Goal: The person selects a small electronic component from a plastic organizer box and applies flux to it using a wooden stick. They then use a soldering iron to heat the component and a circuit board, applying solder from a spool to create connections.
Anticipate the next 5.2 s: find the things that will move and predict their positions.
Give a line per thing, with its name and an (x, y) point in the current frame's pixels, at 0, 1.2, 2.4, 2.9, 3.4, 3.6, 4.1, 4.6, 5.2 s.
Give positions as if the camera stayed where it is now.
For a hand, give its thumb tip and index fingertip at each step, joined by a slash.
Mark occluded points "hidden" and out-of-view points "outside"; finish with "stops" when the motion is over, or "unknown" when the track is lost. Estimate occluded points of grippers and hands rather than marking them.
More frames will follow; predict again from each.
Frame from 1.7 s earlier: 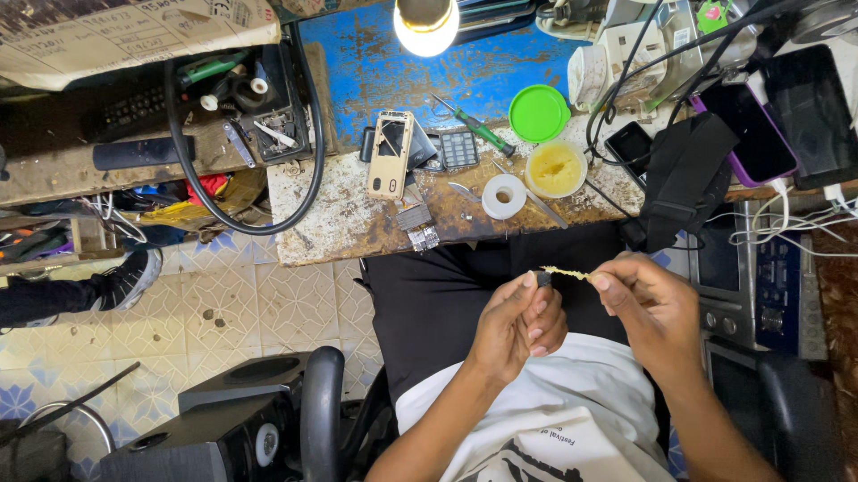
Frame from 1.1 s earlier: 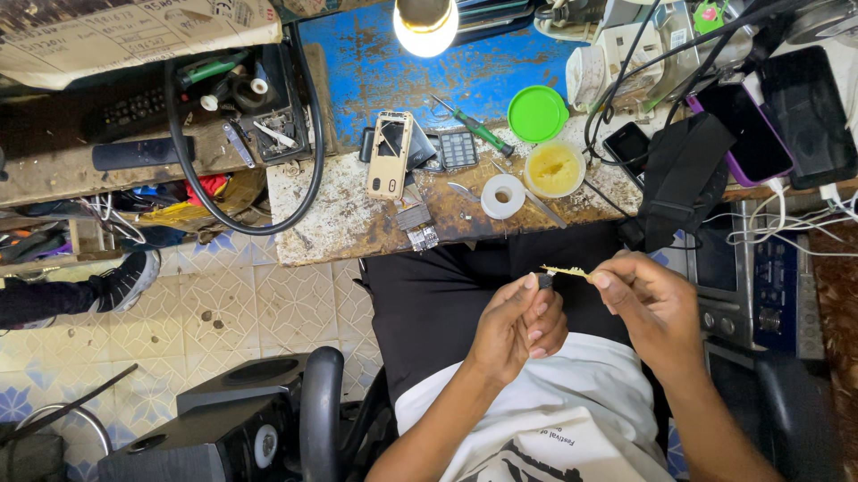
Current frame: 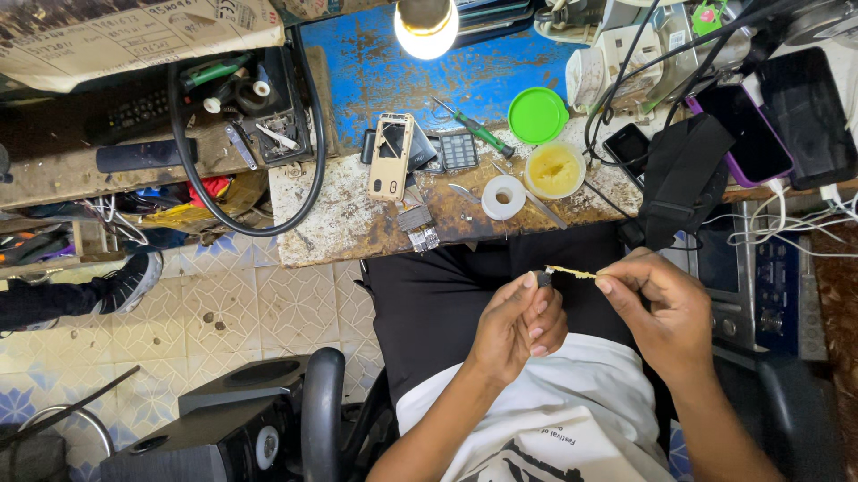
small black connector with metal tip: (543, 277) (542, 279) (545, 281) (545, 279) (544, 279) (545, 279) (545, 280) (540, 278) (524, 280)
thin wooden flux stick: (575, 273) (563, 275) (567, 274) (569, 273) (566, 275) (567, 275) (570, 273) (575, 272) (562, 171)
left hand: (533, 276)/(537, 311) (534, 276)/(538, 311) (535, 279)/(539, 315) (535, 278)/(541, 313) (535, 279)/(539, 312) (536, 278)/(540, 312) (537, 279)/(540, 314) (532, 279)/(536, 313) (510, 279)/(534, 305)
right hand: (602, 277)/(602, 279) (592, 285)/(593, 291) (591, 286)/(592, 294) (593, 287)/(596, 289) (589, 290)/(591, 293) (588, 292)/(592, 293) (591, 288)/(595, 289) (596, 286)/(598, 289) (583, 179)/(590, 181)

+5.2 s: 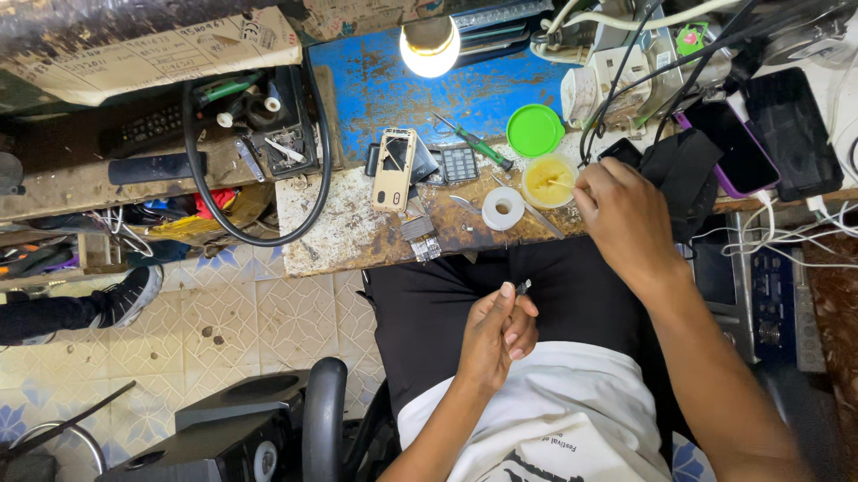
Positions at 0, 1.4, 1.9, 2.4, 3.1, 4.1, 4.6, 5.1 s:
small black connector with metal tip: (523, 288) (497, 291) (504, 277) (501, 266) stops
soldering iron: hidden hidden hidden (682, 348) (603, 305) (602, 291) stops
left hand: (509, 287)/(533, 312) (487, 297)/(507, 320) (493, 280)/(514, 300) (492, 271)/(509, 286) stops

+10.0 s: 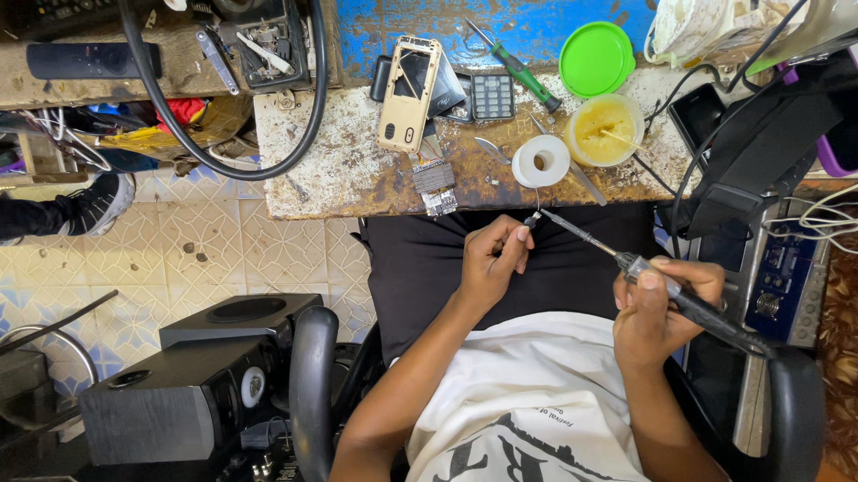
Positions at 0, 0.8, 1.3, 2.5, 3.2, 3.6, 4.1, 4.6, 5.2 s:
small black connector with metal tip: (531, 221) (528, 221) (528, 221) (529, 221) (526, 220) (516, 224) (516, 242) (537, 288) (541, 286)
soldering iron: (648, 276) (645, 278) (644, 278) (641, 286) (800, 285) outside outside (720, 376) (721, 377)
left hand: (524, 229)/(528, 248) (522, 228)/(527, 247) (522, 228)/(527, 248) (524, 229)/(527, 249) (517, 228)/(521, 250) (510, 230)/(516, 252) (509, 250)/(514, 275) (527, 302)/(531, 316) (533, 300)/(534, 316)
right hand: (652, 274)/(665, 274) (649, 277)/(663, 276) (650, 278)/(662, 275) (641, 284)/(661, 282) (804, 318)/(815, 294) outside outside (779, 402)/(751, 380) (757, 388)/(762, 374)

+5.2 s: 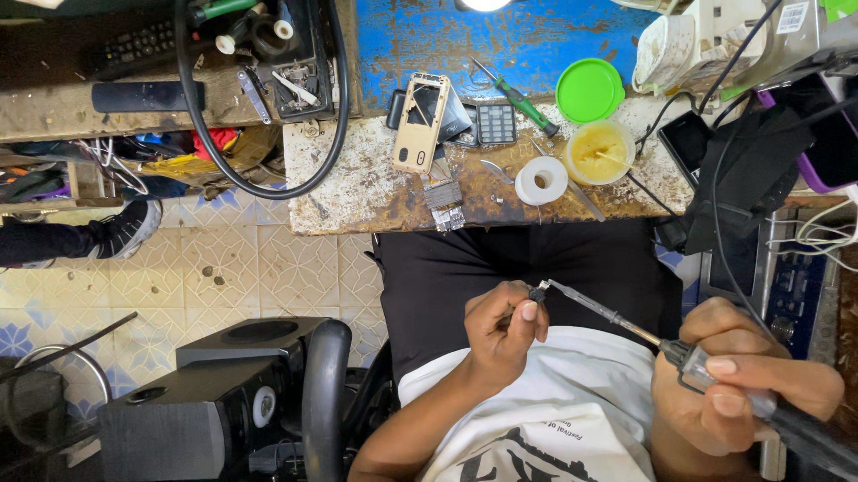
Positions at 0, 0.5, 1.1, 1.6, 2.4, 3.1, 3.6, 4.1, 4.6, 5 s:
small black connector with metal tip: (538, 292) (541, 292) (544, 292) (545, 291) (547, 290) (548, 290) (548, 292) (548, 292) (537, 253) (524, 238)
soldering iron: (705, 371) (704, 373) (706, 371) (706, 371) (708, 372) (705, 371) (705, 373) (708, 372) (700, 317) (662, 283)
left hand: (531, 303)/(532, 321) (534, 303)/(534, 327) (536, 303)/(535, 327) (537, 301)/(536, 329) (539, 299)/(536, 331) (542, 300)/(538, 330) (543, 301)/(537, 330) (542, 300)/(537, 330) (530, 261)/(530, 290) (518, 244)/(517, 273)
right hand: (737, 378)/(744, 367) (735, 381)/(743, 370) (730, 379)/(743, 369) (727, 376)/(739, 369) (732, 382)/(741, 369) (722, 377)/(733, 368) (723, 377)/(734, 370) (727, 377)/(736, 370) (711, 324)/(725, 314) (656, 286)/(664, 274)

